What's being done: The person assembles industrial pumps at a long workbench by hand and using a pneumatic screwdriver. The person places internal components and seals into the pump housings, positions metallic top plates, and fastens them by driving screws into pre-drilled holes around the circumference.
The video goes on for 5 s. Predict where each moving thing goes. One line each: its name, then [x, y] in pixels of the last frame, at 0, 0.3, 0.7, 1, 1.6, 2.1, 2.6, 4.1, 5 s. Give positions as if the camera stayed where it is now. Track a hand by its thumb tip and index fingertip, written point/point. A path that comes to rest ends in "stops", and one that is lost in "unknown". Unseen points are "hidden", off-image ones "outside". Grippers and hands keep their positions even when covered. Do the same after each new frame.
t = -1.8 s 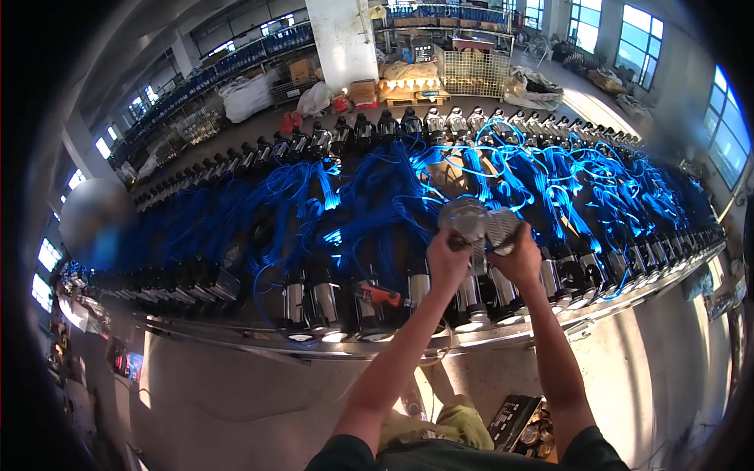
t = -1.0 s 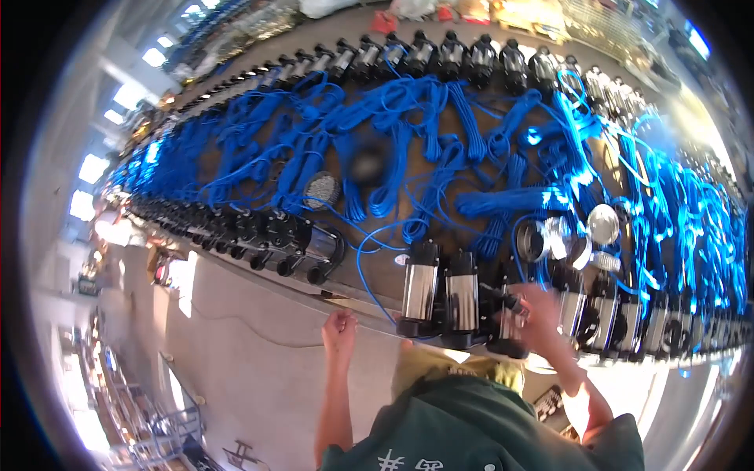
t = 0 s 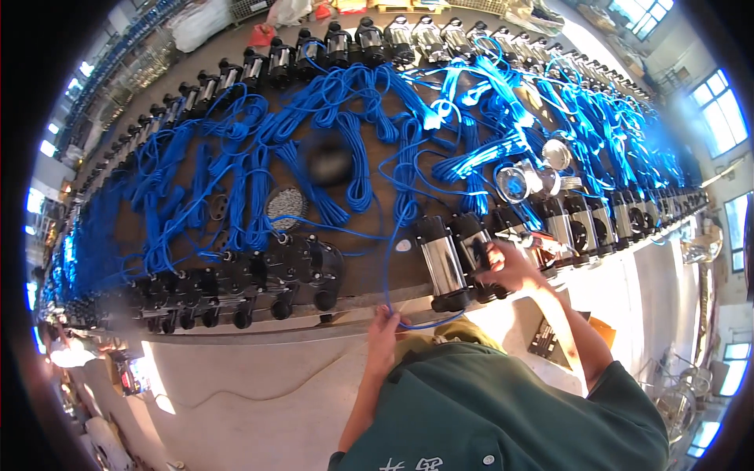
steel and black pump with blue cable: [442, 264] [442, 264] [440, 258] [473, 291] [478, 295] [476, 304] [485, 299] [481, 308] [480, 307]
round black pump cover plate: hidden hidden [495, 177] [495, 177] [495, 177] [495, 177] [495, 177] [487, 300] [489, 299]
left hand: [394, 313]/[400, 312] [422, 317]/[428, 316] [384, 310]/[390, 315] [379, 236]/[382, 248] [377, 272]/[369, 273] [374, 302]/[368, 287] [469, 299]/[458, 283] [490, 331]/[460, 288] [481, 332]/[457, 288]
right hand: [482, 278]/[483, 255] [473, 295]/[480, 270] [441, 305]/[448, 289] [533, 272]/[533, 257] [520, 266]/[510, 271] [511, 271]/[507, 276] [522, 263]/[512, 275] [507, 322]/[495, 269] [507, 326]/[500, 263]

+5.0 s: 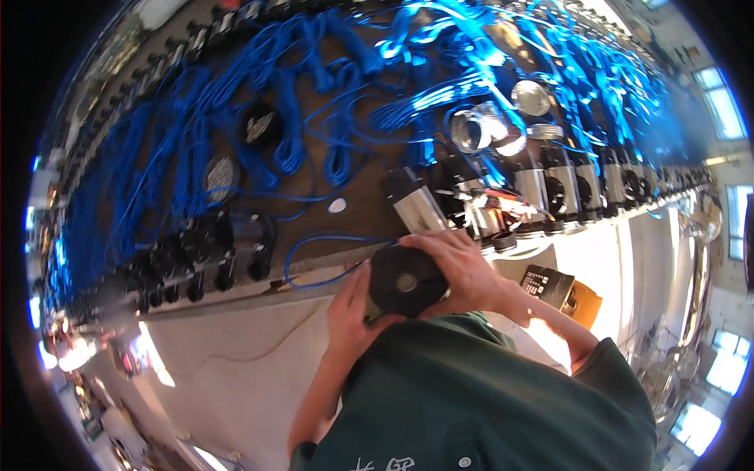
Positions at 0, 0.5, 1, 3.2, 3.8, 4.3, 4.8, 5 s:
orange pneumatic screwdriver: [503, 203] [485, 199] [497, 206] [542, 194] [629, 313] [615, 320] [636, 274] [606, 275]
round metal dish of screws: [220, 179] [220, 179] [214, 179] [375, 85] stops
left hand: [402, 316]/[368, 265] [290, 180]/[283, 177] [230, 167]/[226, 170] [374, 92]/[378, 83] [350, 79]/[360, 82] [354, 79]/[361, 81] [375, 167]/[385, 167] [392, 236]/[401, 239]
right hand: [430, 314]/[414, 238] [504, 192]/[485, 191] [492, 200]/[482, 207] [565, 186]/[545, 167] [626, 285]/[629, 273] [602, 294]/[611, 283] [628, 273]/[659, 211] [581, 280]/[613, 204]

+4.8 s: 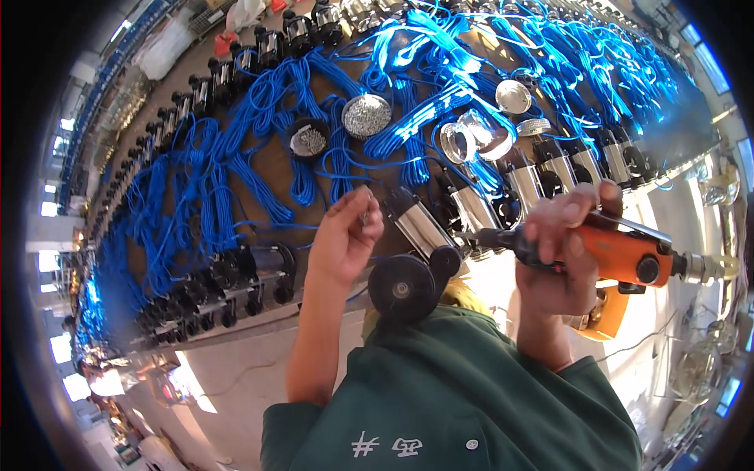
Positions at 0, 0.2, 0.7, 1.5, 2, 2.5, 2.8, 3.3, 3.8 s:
orange pneumatic screwdriver: [607, 251] [553, 262] [498, 279] [452, 231] [438, 237] [437, 241] [436, 237] [433, 245] [495, 296]
left hand: [359, 193]/[368, 192] [376, 248]/[386, 250] [364, 261]/[383, 263] [403, 269]/[389, 248] [419, 321]/[370, 268] [421, 316]/[373, 276] [421, 315]/[373, 274] [421, 317]/[375, 275] [359, 156]/[356, 158]
right hand: [579, 250]/[606, 179] [513, 262]/[530, 184] [455, 281]/[470, 214] [407, 246]/[402, 211] [396, 256]/[386, 224] [394, 257]/[385, 233] [393, 250]/[384, 230] [395, 256]/[380, 235] [447, 290]/[451, 262]

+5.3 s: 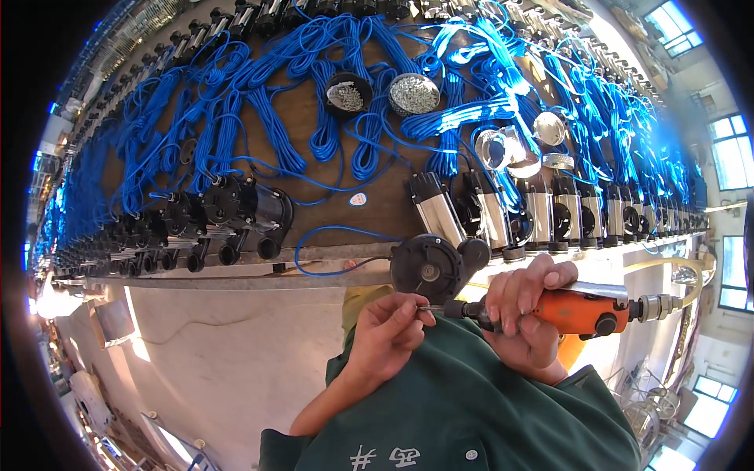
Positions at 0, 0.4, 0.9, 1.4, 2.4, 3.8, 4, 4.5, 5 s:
steel and black pump with blue cable: [429, 266] [429, 266] [429, 266] [424, 269] [427, 268] [405, 269] [397, 274] [428, 276] [428, 276]
round black pump cover plate: [429, 271] [429, 271] [429, 271] [427, 270] [433, 269] [428, 263] [411, 273] [429, 277] [429, 277]
orange pneumatic screwdriver: [571, 311] [547, 354] [509, 346] [499, 346] [483, 352] [442, 339] [474, 364] [528, 251] [511, 235]
left hand: [406, 301]/[421, 300] [425, 330]/[434, 330] [427, 320]/[410, 285] [436, 307]/[395, 245] [427, 306]/[403, 262] [439, 294]/[422, 296] [419, 297]/[406, 299] [369, 262]/[375, 260] [422, 191]/[437, 194]
right hand: [530, 323]/[551, 281] [496, 357]/[518, 335] [458, 331]/[467, 314] [450, 333]/[456, 315] [439, 335]/[437, 320] [439, 337]/[429, 299] [448, 352]/[456, 319] [478, 245]/[488, 209] [465, 239]/[469, 204]

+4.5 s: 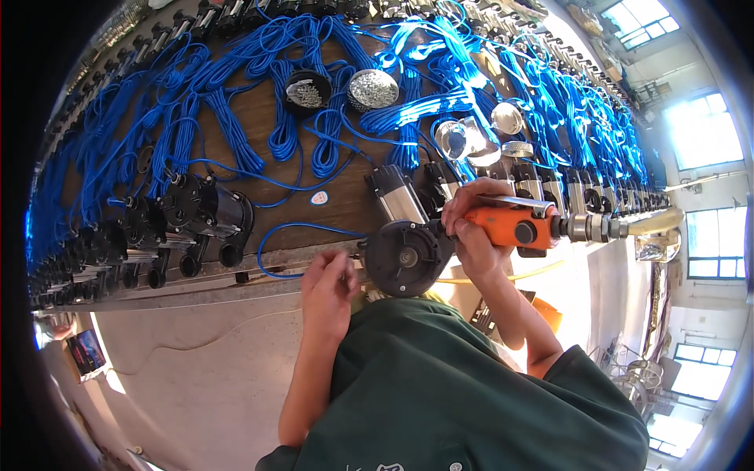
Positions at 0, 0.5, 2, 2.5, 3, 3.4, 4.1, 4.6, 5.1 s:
orange pneumatic screwdriver: [510, 225] [490, 211] [553, 167] [547, 171] [532, 188] [524, 185] [494, 192] [503, 198] [511, 238]
left hand: [339, 257]/[344, 255] [396, 171]/[410, 175] [525, 205]/[512, 189] [521, 212]/[510, 189] [533, 229]/[516, 183] [522, 209]/[497, 166] [399, 220]/[398, 221] [400, 219]/[399, 219] [333, 246]/[334, 234]
right hand: [457, 224]/[465, 186] [443, 220]/[445, 183] [464, 213]/[454, 187] [458, 208]/[450, 181] [455, 206]/[452, 177] [452, 203]/[452, 173] [444, 206]/[445, 183] [453, 206]/[452, 161] [467, 253]/[470, 215]

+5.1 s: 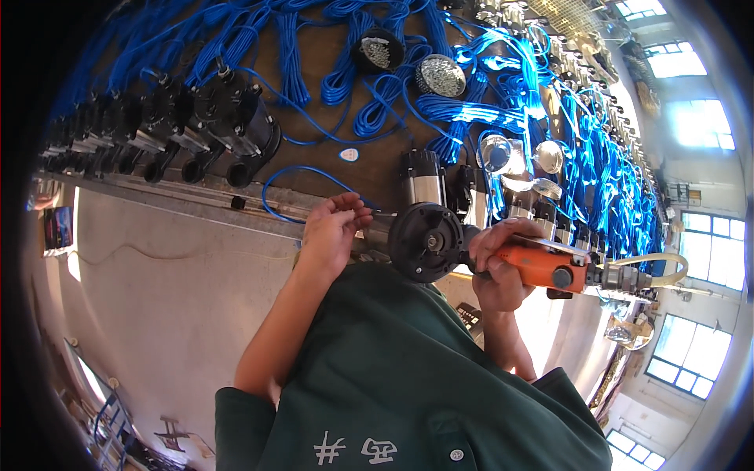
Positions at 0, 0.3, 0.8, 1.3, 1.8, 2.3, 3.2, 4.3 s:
orange pneumatic screwdriver: [542, 264] [554, 269] [538, 254] [571, 269] [563, 255] [519, 215] [579, 250] [564, 239]
left hand: [352, 205]/[357, 194] [360, 214]/[371, 214] [392, 225]/[404, 222] [413, 240]/[421, 243] [430, 204]/[430, 223] [371, 188]/[381, 179] [424, 184]/[439, 181] [439, 175]/[440, 180]
right hand: [495, 261]/[513, 227] [515, 265]/[526, 221] [502, 248]/[512, 193] [530, 264]/[550, 213] [516, 242]/[539, 200] [462, 207]/[477, 178] [530, 232]/[563, 200] [541, 227]/[550, 204]

